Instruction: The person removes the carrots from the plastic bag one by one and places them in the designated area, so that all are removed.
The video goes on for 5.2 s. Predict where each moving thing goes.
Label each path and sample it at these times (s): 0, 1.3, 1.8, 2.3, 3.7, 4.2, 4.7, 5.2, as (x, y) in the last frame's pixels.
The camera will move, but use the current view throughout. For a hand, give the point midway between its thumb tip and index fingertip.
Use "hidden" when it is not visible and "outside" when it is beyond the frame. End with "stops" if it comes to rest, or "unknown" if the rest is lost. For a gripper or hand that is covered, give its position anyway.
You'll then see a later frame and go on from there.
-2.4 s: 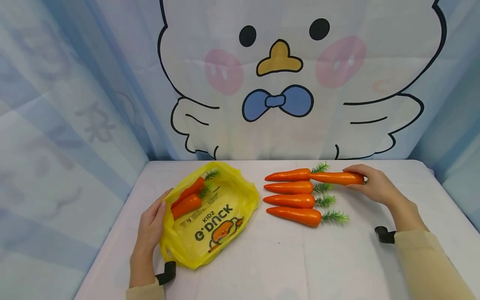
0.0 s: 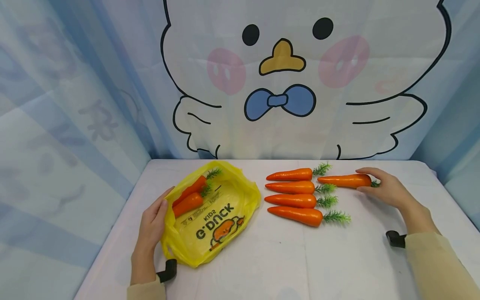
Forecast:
right hand: (355, 179) (326, 174) (311, 175) (293, 178) (250, 190) (236, 195) (224, 199) (217, 202)

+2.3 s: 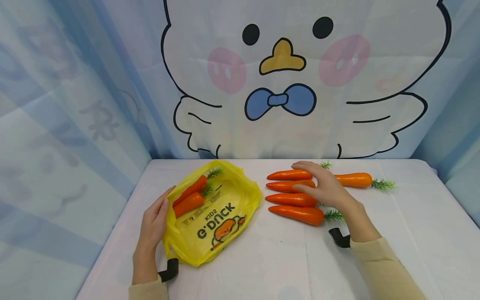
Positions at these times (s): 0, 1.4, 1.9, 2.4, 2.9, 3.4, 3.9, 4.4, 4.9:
right hand: (293, 177) (251, 189) (237, 195) (225, 199) (218, 202) (211, 202) (208, 202) (205, 202) (199, 200)

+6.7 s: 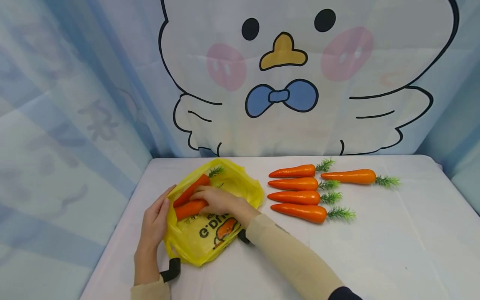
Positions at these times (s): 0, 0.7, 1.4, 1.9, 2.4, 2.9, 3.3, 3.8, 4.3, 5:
orange carrot with green top: (193, 208) (194, 209) (196, 210) (200, 207) (209, 206) (218, 202) (231, 202) (252, 197) (275, 191) (306, 183)
right hand: (196, 205) (199, 207) (201, 208) (204, 204) (215, 202) (225, 201) (238, 201) (257, 197) (278, 191) (311, 184)

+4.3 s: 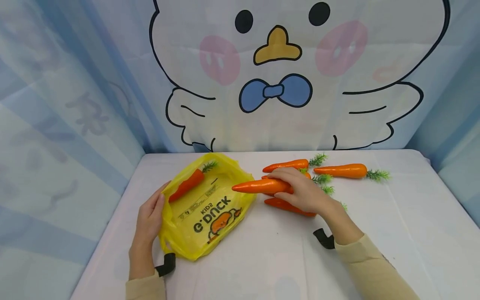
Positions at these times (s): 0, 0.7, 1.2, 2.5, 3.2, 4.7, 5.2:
orange carrot with green top: (269, 186) (300, 177) (322, 173) (350, 175) (358, 181) (359, 186) (360, 186)
right hand: (272, 186) (304, 178) (324, 176) (351, 177) (361, 181) stops

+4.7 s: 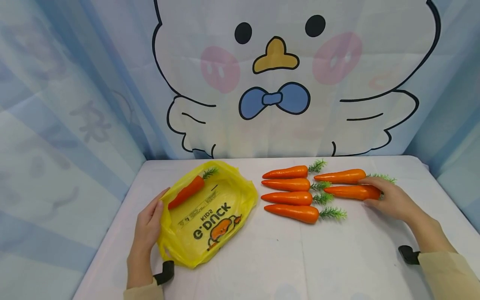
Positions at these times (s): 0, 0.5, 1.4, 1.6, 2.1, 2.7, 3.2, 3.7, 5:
right hand: (360, 191) (361, 189) (341, 183) (333, 183) (315, 182) (287, 180) (261, 185) (244, 188) (212, 191)

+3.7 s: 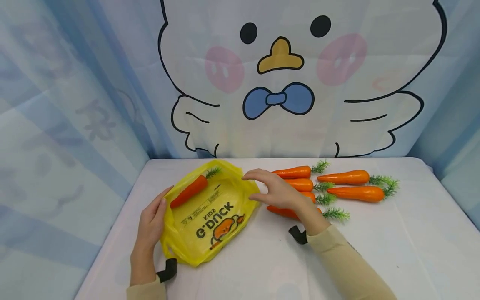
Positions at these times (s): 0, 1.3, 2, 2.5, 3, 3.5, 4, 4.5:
right hand: (247, 188) (215, 190) (204, 187) (202, 187) stops

